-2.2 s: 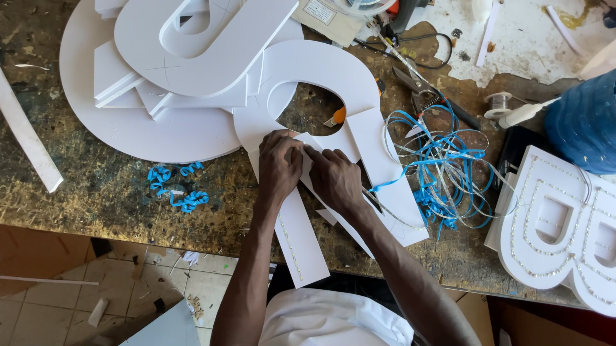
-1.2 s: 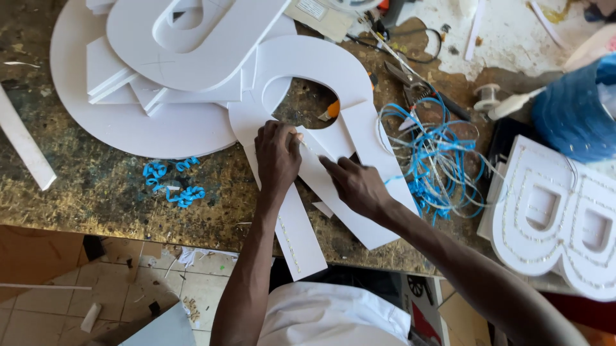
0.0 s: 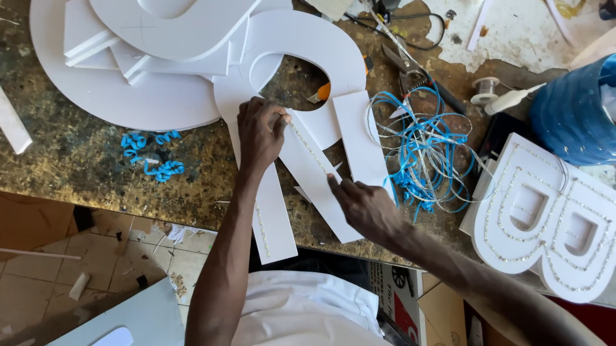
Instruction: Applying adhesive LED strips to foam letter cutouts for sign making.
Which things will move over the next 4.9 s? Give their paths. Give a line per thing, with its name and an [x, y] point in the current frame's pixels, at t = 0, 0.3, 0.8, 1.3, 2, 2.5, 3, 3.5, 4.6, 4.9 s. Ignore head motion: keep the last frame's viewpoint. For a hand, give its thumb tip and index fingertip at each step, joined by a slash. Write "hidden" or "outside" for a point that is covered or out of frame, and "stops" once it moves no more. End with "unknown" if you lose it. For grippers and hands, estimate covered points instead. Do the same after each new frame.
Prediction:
white foam letter N: [310, 165] [312, 164] [309, 163] [312, 165] [316, 171] [311, 159] [306, 148] [301, 136] [296, 131] [296, 134]
left hand: [291, 118]/[286, 118] [290, 115]/[285, 117] [289, 115]/[286, 116] [321, 165]/[302, 135] [309, 159]/[302, 132] [341, 210]/[323, 156] [333, 183]/[329, 153] [361, 209]/[341, 159] [345, 198]/[341, 168] [334, 209]/[336, 183]
right hand: [350, 193]/[328, 180] [345, 193]/[329, 181] [341, 192]/[330, 185] [344, 196]/[327, 182] [344, 198]/[330, 183] [365, 199]/[360, 201] [400, 212]/[395, 199] [361, 195]/[358, 176] [360, 207]/[355, 196] [363, 209]/[356, 205]

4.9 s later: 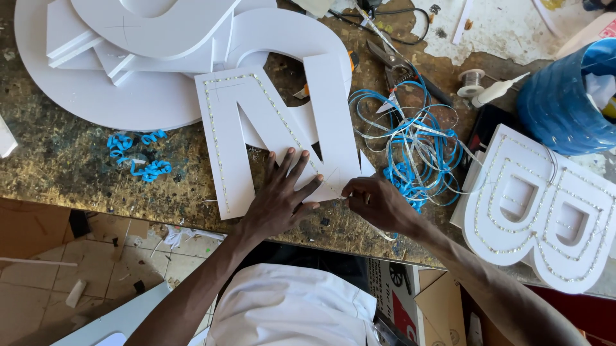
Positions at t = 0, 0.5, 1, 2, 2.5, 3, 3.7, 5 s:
white foam letter N: [279, 130] [278, 130] [278, 129] [296, 142] [407, 106] [424, 139] stops
LED strip with blue backing: [414, 149] [409, 144] [412, 146] [426, 151] [437, 164] [431, 163] [426, 164] [435, 161]
left hand: [320, 204]/[321, 178] [321, 194]/[326, 185] [323, 181]/[321, 185] [309, 176]/[275, 148] [369, 130]/[379, 96] [375, 174]/[386, 172] [374, 196]/[371, 198] [374, 194]/[379, 192]
right hand: [350, 203]/[342, 200] [335, 203]/[337, 205] [340, 177]/[350, 179] [362, 186]/[361, 185] [386, 208]/[384, 204] [389, 203]/[383, 201] [411, 189]/[410, 190] [513, 192]/[496, 182]

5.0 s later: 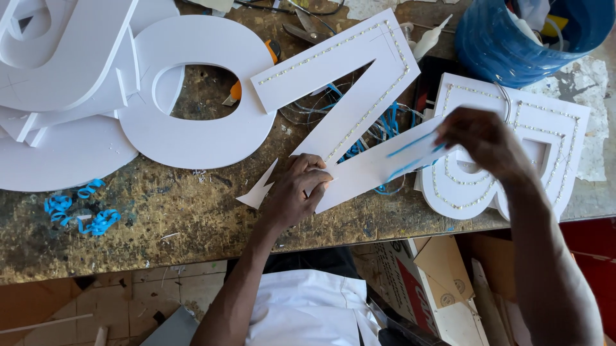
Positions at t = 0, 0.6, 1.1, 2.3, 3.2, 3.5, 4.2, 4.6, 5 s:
white foam letter N: [354, 112] [354, 112] [356, 112] [353, 113] [364, 108] [359, 105] [365, 107] [329, 115] [286, 145]
LED strip with blue backing: [375, 135] [370, 135] [373, 133] [376, 133] [384, 129] [382, 127] [386, 132] [369, 133] [360, 135]
left hand: [324, 184]/[330, 180] [326, 180]/[331, 179] [321, 179]/[327, 179] [327, 176]/[323, 179] [339, 174]/[328, 168] [342, 175]/[359, 161] [344, 176]/[327, 114] [312, 191]/[296, 117] [271, 205]/[257, 147]
right hand: [458, 146]/[441, 139] [336, 189]/[331, 179] [354, 171]/[353, 171] [348, 165]/[355, 168] [366, 161]/[374, 158] [363, 160]/[372, 158] [369, 165]/[380, 162] [354, 174]/[357, 171] [338, 173]/[342, 176]

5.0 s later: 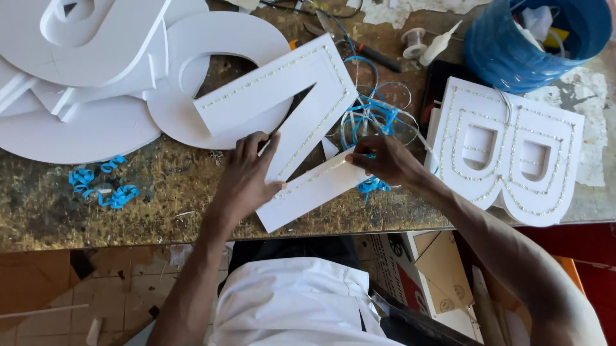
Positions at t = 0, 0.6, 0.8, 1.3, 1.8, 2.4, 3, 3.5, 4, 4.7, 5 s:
white foam letter N: [303, 130] [296, 126] [276, 109] [281, 109] [286, 111] [288, 111] [286, 117] [286, 118] [286, 117] [286, 120] [280, 133]
LED strip with blue backing: [373, 123] [375, 126] [381, 135] [372, 140] [379, 129] [377, 127] [378, 132] [378, 131] [378, 133] [381, 134] [379, 121]
left hand: [286, 186]/[277, 130] [297, 208]/[305, 169] [283, 198]/[284, 159] [280, 186]/[287, 150] [275, 186]/[279, 160] [277, 183]/[278, 159] [265, 190]/[269, 163] [264, 190]/[269, 163] [263, 190]/[268, 163] [352, 197]/[345, 167] [349, 191]/[344, 159]
right hand: [351, 159]/[354, 163] [376, 144]/[378, 147] [416, 121]/[414, 125] [390, 136]/[388, 116] [344, 178]/[336, 169] [367, 148]/[362, 144] [358, 166]/[346, 155] [355, 164]/[348, 158] [355, 163]/[348, 157] [358, 163]/[351, 157] [361, 158]/[353, 146]

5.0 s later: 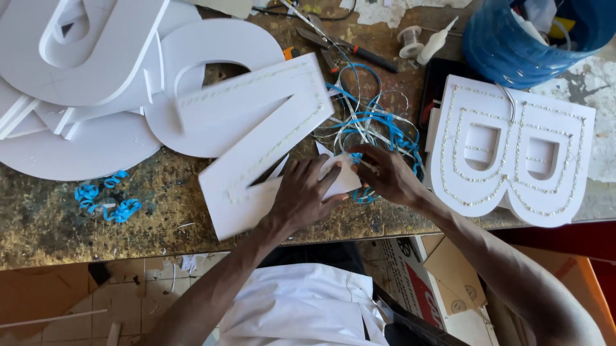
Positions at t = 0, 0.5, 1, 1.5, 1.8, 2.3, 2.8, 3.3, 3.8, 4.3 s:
white foam letter N: [274, 142] [265, 152] [267, 149] [268, 151] [267, 149] [266, 184] [274, 189] [298, 192] [297, 192] [294, 189]
LED strip with blue backing: [373, 127] [370, 123] [371, 128] [371, 131] [372, 127] [367, 152] [368, 145] [365, 120] stops
left hand: [346, 198]/[340, 166] [343, 167]/[338, 160] [341, 154]/[339, 159] [344, 153]/[339, 153] [343, 151]/[337, 129] [316, 113]/[318, 107] [324, 107]/[319, 101] [277, 97]/[275, 86] [280, 108]/[278, 90] [275, 107]/[273, 101]
right hand: [356, 165]/[347, 153] [360, 150]/[361, 154] [358, 167]/[349, 165] [357, 174]/[347, 167] [358, 176]/[346, 162] [358, 123]/[339, 113] [346, 120]/[335, 112] [315, 120]/[299, 112] stops

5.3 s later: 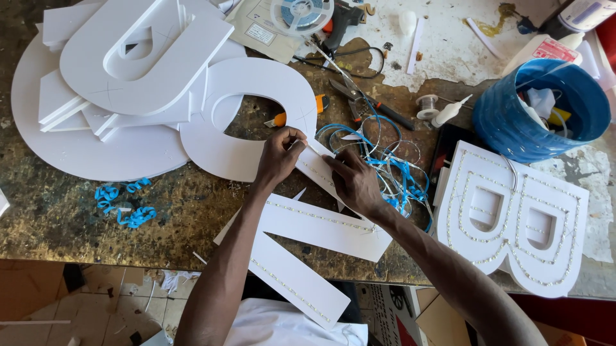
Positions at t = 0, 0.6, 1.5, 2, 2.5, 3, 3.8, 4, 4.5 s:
white foam letter N: [306, 223] [305, 222] [274, 206] [278, 208] [285, 209] stops
LED strip with blue backing: [387, 173] [388, 172] [389, 174] [377, 190] [395, 179] [394, 182] [391, 178] [394, 180] [397, 182]
left hand: [303, 143]/[306, 140] [304, 142]/[304, 141] [242, 129]/[239, 119] [255, 128]/[253, 118] [260, 129]/[257, 119] [262, 130]/[261, 120] [263, 129]/[260, 118] [277, 139]/[267, 120] [365, 210]/[360, 181]
right hand: [335, 167]/[324, 162] [336, 168]/[323, 162] [416, 177]/[411, 172] [359, 169]/[365, 164] [355, 182]/[356, 181] [366, 185]/[364, 176] [367, 186]/[361, 183] stops

